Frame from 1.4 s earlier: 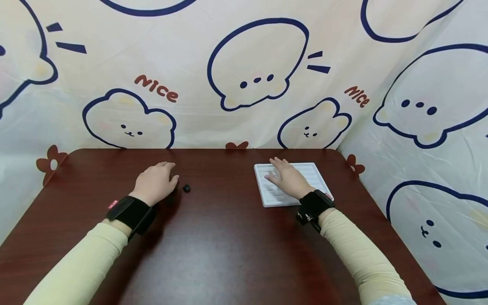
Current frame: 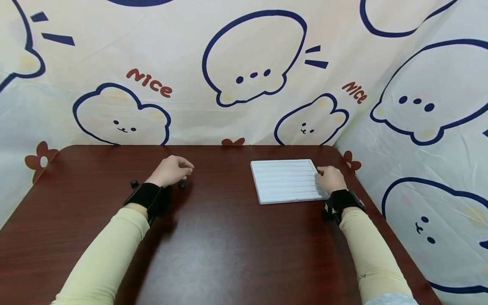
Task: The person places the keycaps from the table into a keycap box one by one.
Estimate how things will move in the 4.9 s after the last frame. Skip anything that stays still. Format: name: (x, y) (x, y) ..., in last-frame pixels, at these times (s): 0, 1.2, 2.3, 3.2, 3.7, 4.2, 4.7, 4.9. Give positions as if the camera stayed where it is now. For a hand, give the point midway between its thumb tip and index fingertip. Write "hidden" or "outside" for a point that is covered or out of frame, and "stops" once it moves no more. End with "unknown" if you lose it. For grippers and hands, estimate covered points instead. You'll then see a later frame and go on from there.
white ridged keycap box: (288, 180) (282, 184) (273, 185) (261, 189) (251, 193) (245, 197) (237, 201) (232, 204)
left hand: (200, 170) (253, 175) (247, 180) (234, 182) (223, 184) (215, 188) (206, 192) (202, 195)
right hand: (326, 170) (319, 174) (310, 177) (299, 181) (289, 184) (284, 187) (277, 190) (274, 193)

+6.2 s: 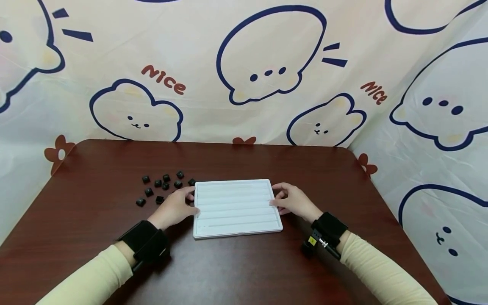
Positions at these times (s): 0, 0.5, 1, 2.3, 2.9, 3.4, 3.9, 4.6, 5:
black keycap: (149, 192) (149, 192) (149, 192) (148, 190) (150, 190) (154, 189) (159, 186) (192, 183) (207, 182)
left hand: (205, 199) (205, 197) (203, 202) (156, 191) (159, 192) (162, 191) (169, 189) (202, 185) (217, 185)

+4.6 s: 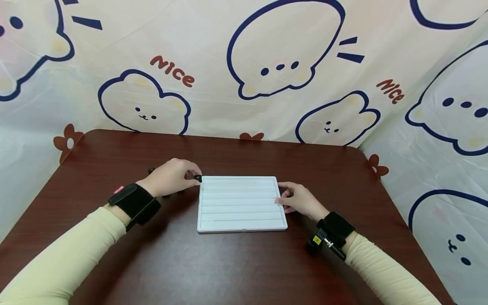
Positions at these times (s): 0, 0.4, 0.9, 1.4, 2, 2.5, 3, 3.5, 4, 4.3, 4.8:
black keycap: (198, 178) (213, 178) (232, 176) (252, 175) (265, 177) (270, 180) stops
left hand: (208, 180) (223, 181) (242, 179) (262, 179) (273, 180) (278, 181) (279, 181) (280, 181) (280, 181) (280, 180) (272, 177)

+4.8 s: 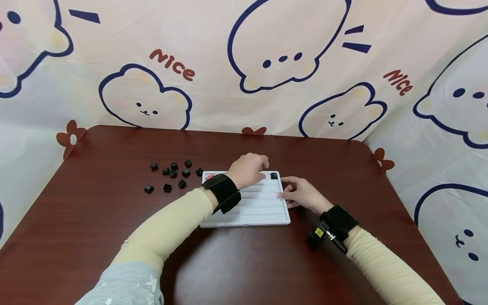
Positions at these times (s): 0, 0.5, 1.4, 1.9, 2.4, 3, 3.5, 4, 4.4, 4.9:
black keycap: (149, 189) (149, 189) (149, 189) (149, 189) (149, 187) (152, 186) (154, 184) (164, 177) (181, 175) (197, 176)
left hand: (275, 172) (243, 171) (170, 184) (156, 189) (160, 189) (163, 190) (165, 187) (177, 179) (193, 177) (209, 179)

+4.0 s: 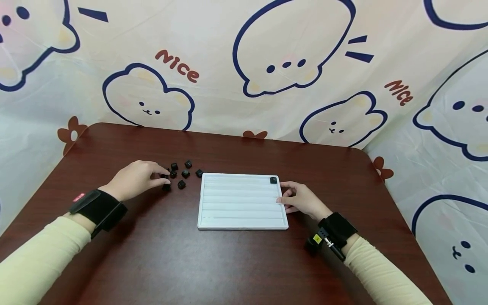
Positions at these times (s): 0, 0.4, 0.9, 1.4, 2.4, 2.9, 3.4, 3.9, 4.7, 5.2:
black keycap: (165, 177) (181, 175) (198, 177) (219, 173) (254, 170) (264, 173) (269, 177) (268, 178) (265, 180) (264, 180)
left hand: (177, 179) (194, 178) (209, 180) (230, 175) (266, 173) (276, 177) (279, 181) (279, 180) (273, 181) (271, 181)

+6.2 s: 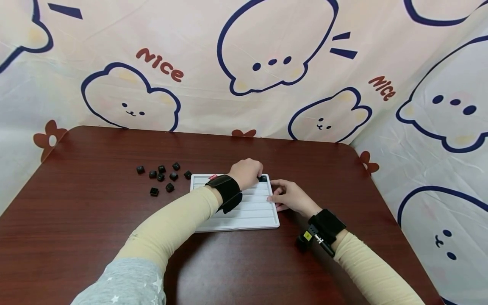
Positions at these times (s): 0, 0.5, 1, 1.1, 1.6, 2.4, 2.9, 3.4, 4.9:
left hand: (266, 179) (266, 180) (260, 175) (256, 175) (226, 169) (184, 171) (186, 177) (186, 179) (185, 174)

